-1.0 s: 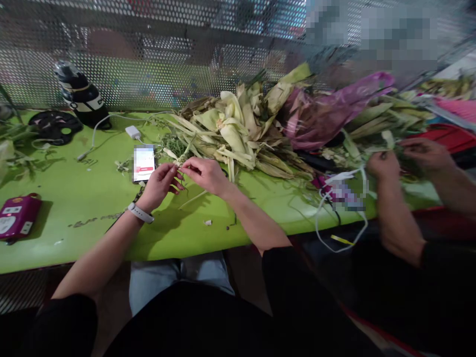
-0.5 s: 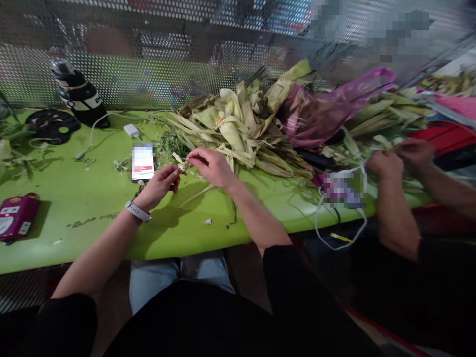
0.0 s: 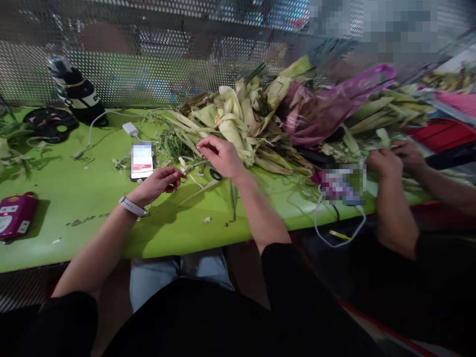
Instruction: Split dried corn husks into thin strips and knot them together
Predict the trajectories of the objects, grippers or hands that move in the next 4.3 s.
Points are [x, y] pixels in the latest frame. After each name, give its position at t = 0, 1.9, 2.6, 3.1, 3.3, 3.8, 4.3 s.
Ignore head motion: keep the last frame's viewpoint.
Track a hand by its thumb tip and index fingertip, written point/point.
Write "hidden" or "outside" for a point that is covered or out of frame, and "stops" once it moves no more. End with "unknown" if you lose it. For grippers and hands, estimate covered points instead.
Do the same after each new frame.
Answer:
thin knotted corn husk strip: [186, 172] [183, 170] [168, 155] [178, 160] [179, 160] [180, 165] [181, 164]
left hand: [182, 174]/[183, 181] [179, 182]/[184, 180] [162, 158]/[164, 164] [171, 170]/[175, 168] [169, 170]/[174, 166] [172, 174]/[176, 173] [177, 168]/[180, 172]
right hand: [198, 149]/[196, 150] [187, 171]/[187, 175] [173, 171]/[176, 176] [181, 160]/[182, 170] [181, 162]/[182, 171] [175, 174]/[181, 181] [184, 160]/[188, 165]

